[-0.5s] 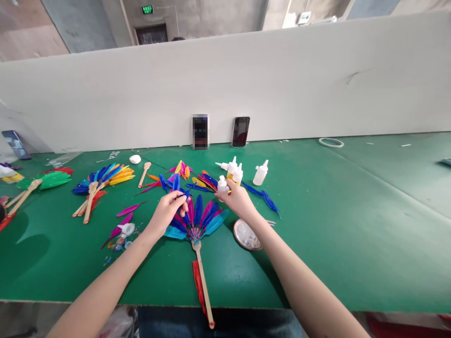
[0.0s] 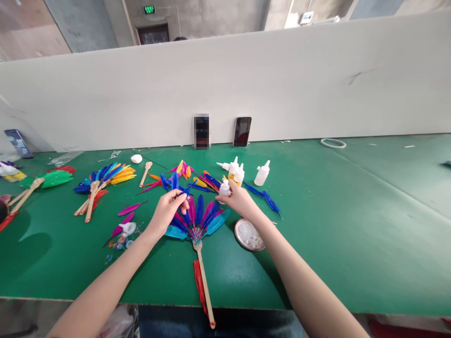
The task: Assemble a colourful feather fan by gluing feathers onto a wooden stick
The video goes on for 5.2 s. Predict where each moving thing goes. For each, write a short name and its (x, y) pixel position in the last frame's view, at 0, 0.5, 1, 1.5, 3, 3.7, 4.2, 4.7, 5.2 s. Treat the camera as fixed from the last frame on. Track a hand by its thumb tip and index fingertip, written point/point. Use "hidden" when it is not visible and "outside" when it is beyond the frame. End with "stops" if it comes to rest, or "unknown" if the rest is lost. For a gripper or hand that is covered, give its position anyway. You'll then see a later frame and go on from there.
colourful feather fan with wooden handle: (197, 235) (197, 235) (197, 235) (197, 235) (168, 172) (181, 166) (170, 172) (178, 178) (183, 180)
dark blue feather: (183, 191) (187, 195) (195, 204) (209, 198) (213, 195) (202, 205) (197, 211) (226, 165) (217, 159)
dark blue feather: (175, 182) (180, 184) (182, 183) (164, 191) stops
left hand: (188, 194)/(187, 202) (190, 196)/(193, 203) (191, 195)/(193, 203) (177, 196)/(176, 203) (187, 200)/(181, 205) (190, 194)/(181, 192) (179, 183)/(182, 189) (185, 187)/(185, 195) (188, 192)/(188, 200)
right hand: (215, 198)/(221, 191) (217, 185)/(208, 177) (207, 200)/(191, 189) (216, 196)/(204, 183) (212, 198)/(216, 178) (199, 208)/(200, 192) (193, 212)/(195, 197) (217, 174)/(218, 191) (205, 165)/(208, 175)

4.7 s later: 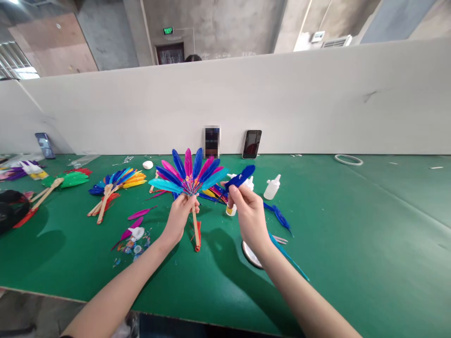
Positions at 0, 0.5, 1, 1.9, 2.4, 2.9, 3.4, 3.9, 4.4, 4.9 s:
colourful feather fan with wooden handle: (191, 186) (196, 189) (199, 190) (203, 194) stops
dark blue feather: (240, 177) (230, 171) (229, 175) (231, 176) (232, 177) (231, 178) stops
left hand: (198, 196)/(197, 203) (201, 200)/(199, 208) (203, 202)/(201, 211) (206, 206)/(202, 216) stops
right hand: (231, 185)/(231, 202) (219, 176)/(221, 186) (219, 179)/(222, 190) (235, 172)/(239, 177) (234, 173)/(238, 177) (230, 174)/(233, 173) (225, 178)/(236, 187) unknown

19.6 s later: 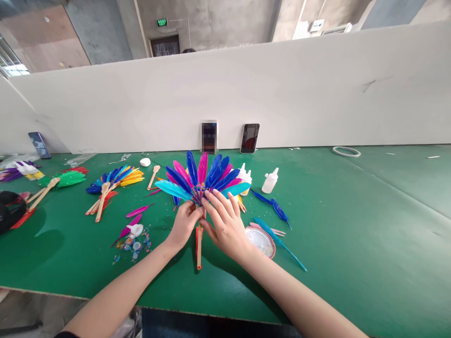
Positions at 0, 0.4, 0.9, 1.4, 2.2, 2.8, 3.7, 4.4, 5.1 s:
colourful feather fan with wooden handle: (199, 190) (198, 190) (199, 190) (198, 190) (198, 190) (199, 190) (206, 197) (211, 201) (207, 198)
left hand: (205, 207)/(199, 213) (205, 208)/(199, 213) (204, 207)/(200, 213) (206, 207)/(201, 213) (205, 207)/(200, 213) (204, 207)/(199, 213) (209, 210)/(209, 215) (211, 214)/(208, 220) (209, 211)/(210, 214)
right hand: (202, 218)/(200, 200) (202, 217)/(200, 200) (202, 218)/(199, 202) (202, 218)/(200, 200) (202, 217)/(199, 201) (202, 217)/(199, 200) (241, 193)/(249, 173) (244, 185)/(242, 193) (250, 187)/(251, 176)

